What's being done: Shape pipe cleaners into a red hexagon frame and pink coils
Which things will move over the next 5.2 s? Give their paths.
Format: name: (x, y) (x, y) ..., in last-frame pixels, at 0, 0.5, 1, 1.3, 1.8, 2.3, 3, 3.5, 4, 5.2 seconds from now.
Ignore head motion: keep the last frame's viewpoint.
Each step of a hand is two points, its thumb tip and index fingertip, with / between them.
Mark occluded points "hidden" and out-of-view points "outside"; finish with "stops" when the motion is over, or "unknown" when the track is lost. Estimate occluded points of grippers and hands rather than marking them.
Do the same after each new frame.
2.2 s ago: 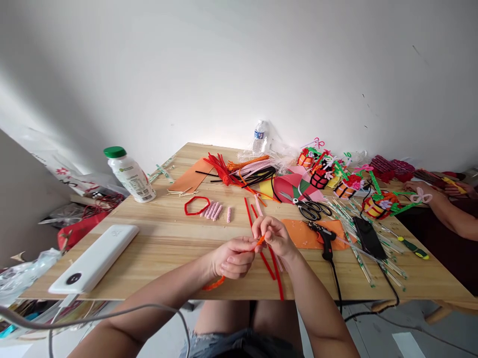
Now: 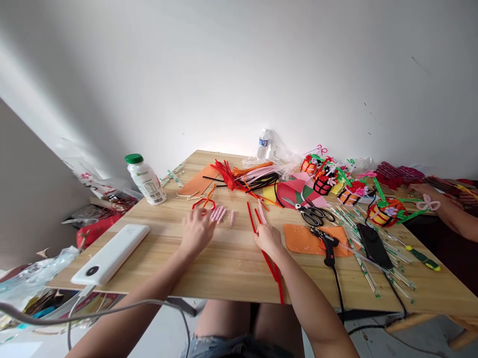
red pipe cleaner: (258, 241) (266, 223) (252, 212) (247, 208) (247, 214) (247, 220) (252, 230) (251, 244) (250, 242) (245, 220)
red pipe cleaner: (274, 261) (274, 261) (274, 261) (274, 261) (264, 235) (260, 234) (257, 238) (255, 247) (253, 247) (250, 224)
left hand: (217, 221)/(215, 216) (252, 221)/(255, 220) (251, 221)/(251, 229) (247, 217)/(249, 213) (249, 212)/(248, 221) (257, 223)/(253, 230) (261, 238)/(265, 239) (256, 253)/(257, 261) (259, 246)/(259, 256) (245, 223)/(249, 224)
right hand: (255, 235)/(256, 236) (264, 222)/(266, 227) (265, 211)/(263, 224) (258, 232)/(260, 229) (259, 216)/(260, 212) (262, 216)/(265, 208) (257, 217)/(260, 212) (270, 209)/(261, 208) (280, 205)/(273, 216) (297, 200)/(272, 207)

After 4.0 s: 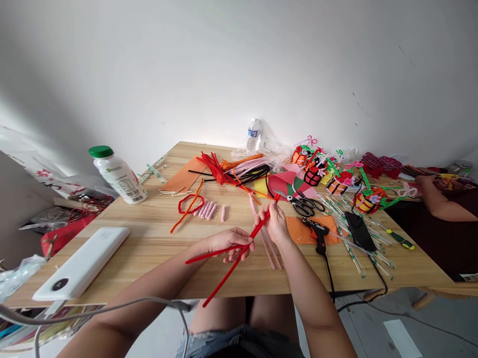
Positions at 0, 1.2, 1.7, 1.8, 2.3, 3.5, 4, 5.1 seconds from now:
red pipe cleaner: (245, 244) (241, 220) (242, 222) (243, 222) (243, 231) (246, 223) (241, 216) (250, 219)
red pipe cleaner: (247, 244) (243, 221) (245, 222) (246, 222) (243, 231) (246, 223) (241, 216) (250, 219)
left hand: (253, 242)/(253, 251) (237, 219)/(242, 220) (237, 223)/(244, 221) (237, 223)/(246, 221) (243, 229)/(244, 229) (244, 225)/(246, 225) (240, 215)/(238, 223) (243, 229)/(251, 218)
right hand: (273, 199)/(266, 210) (290, 193)/(265, 201) (243, 225)/(241, 223) (242, 224)/(241, 224) (245, 229)/(247, 231) (248, 221)/(250, 227) (257, 214)/(252, 212) (252, 219)/(253, 222)

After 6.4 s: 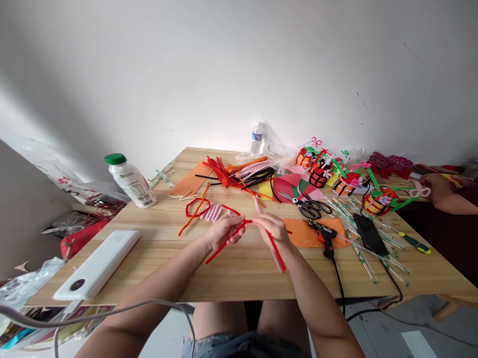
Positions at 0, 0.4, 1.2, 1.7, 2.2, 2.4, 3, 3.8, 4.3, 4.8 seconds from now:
left hand: (247, 215)/(242, 231) (241, 222)/(250, 214) (244, 220)/(243, 235) (247, 225)/(251, 222) (246, 219)/(239, 229) (244, 214)/(245, 219) (247, 222)/(240, 230) (244, 222)/(249, 217) (241, 214)/(241, 223) (249, 225)/(250, 224)
right hand: (256, 223)/(251, 223) (258, 222)/(256, 217) (257, 222)/(256, 225) (259, 221)/(261, 228) (256, 222)/(254, 225) (259, 217)/(260, 222) (256, 222)/(254, 225) (256, 223)/(259, 232) (258, 218)/(259, 224) (260, 219)/(263, 227)

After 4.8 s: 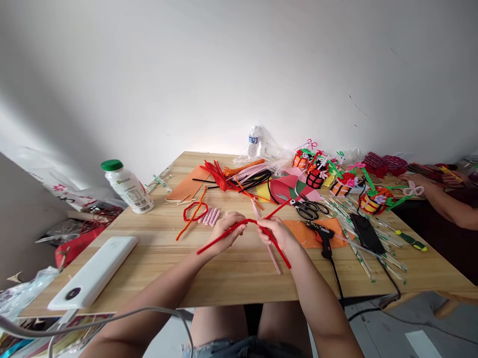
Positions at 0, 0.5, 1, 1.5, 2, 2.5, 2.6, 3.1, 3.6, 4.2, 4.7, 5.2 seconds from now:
red pipe cleaner: (252, 221) (250, 222) (248, 231) (247, 225) (247, 225) (248, 225) (248, 226) (244, 219) (247, 228) (245, 231) (247, 226) (244, 228)
red pipe cleaner: (252, 221) (250, 222) (248, 231) (247, 225) (247, 225) (248, 225) (248, 226) (244, 219) (247, 228) (245, 231) (247, 226) (244, 228)
left hand: (246, 227)/(248, 227) (244, 226)/(244, 232) (246, 232)/(239, 248) (244, 224)/(245, 237) (246, 229)/(249, 229) (247, 228)/(249, 229) (247, 229)/(247, 231) (242, 222)/(241, 228) (244, 229)/(248, 232) (243, 230)/(241, 236) (242, 229)/(248, 227) (242, 227)/(239, 236)
right hand: (257, 220)/(260, 229) (255, 220)/(256, 228) (252, 225)/(253, 232) (255, 223)/(251, 225) (262, 214)/(256, 223) (251, 227)/(250, 225) (251, 227)/(250, 224) (261, 216)/(259, 218) (250, 232)/(246, 226) (254, 228)/(244, 231) (252, 226)/(247, 225) (255, 229)/(244, 228)

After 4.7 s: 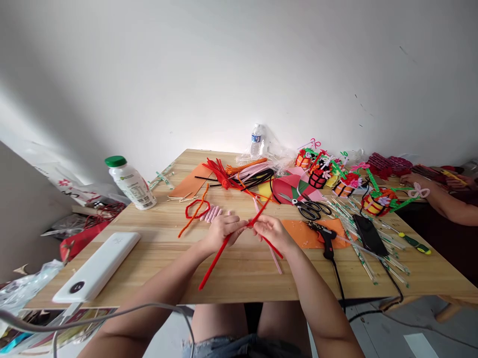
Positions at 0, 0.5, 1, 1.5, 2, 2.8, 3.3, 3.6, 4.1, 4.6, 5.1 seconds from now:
red pipe cleaner: (249, 225) (246, 227) (249, 225) (248, 229) (251, 221) (245, 225) (251, 216) (251, 214) (252, 213) (254, 217) (250, 218)
red pipe cleaner: (249, 225) (246, 227) (249, 225) (248, 229) (251, 221) (245, 225) (251, 216) (251, 214) (252, 213) (254, 217) (250, 218)
left hand: (244, 227)/(250, 226) (244, 226)/(240, 234) (245, 229)/(250, 227) (242, 220)/(246, 238) (243, 224)/(247, 227) (239, 214)/(246, 234) (245, 223)/(248, 212) (244, 217)/(242, 217) (233, 213)/(236, 221) (240, 219)/(240, 209) (240, 218)/(235, 226)
right hand: (254, 225)/(249, 224) (257, 228)/(247, 227) (254, 229)/(252, 228) (260, 230)/(257, 232) (269, 213)/(268, 214) (261, 222)/(253, 222) (260, 217)/(256, 216) (263, 214)/(262, 216) (265, 214)/(265, 216) (266, 220)/(272, 224) (266, 217)/(261, 218)

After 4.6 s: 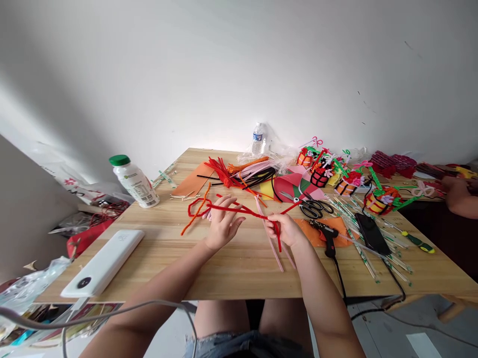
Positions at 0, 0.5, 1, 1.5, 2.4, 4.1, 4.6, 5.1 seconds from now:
red pipe cleaner: (255, 215) (252, 216) (254, 212) (254, 220) (249, 227) (239, 228) (237, 224) (241, 222)
red pipe cleaner: (255, 215) (252, 216) (254, 212) (254, 220) (249, 227) (239, 228) (237, 224) (241, 222)
left hand: (241, 217)/(242, 207) (242, 216)/(237, 224) (232, 207)/(237, 207) (251, 222)/(255, 221) (244, 232)/(251, 227) (244, 230)/(248, 228) (242, 226)/(245, 223) (243, 223)/(244, 221)
right hand: (268, 218)/(274, 222) (267, 215)/(262, 216) (264, 213)/(267, 219) (256, 221)/(254, 223) (250, 225)/(247, 232) unknown

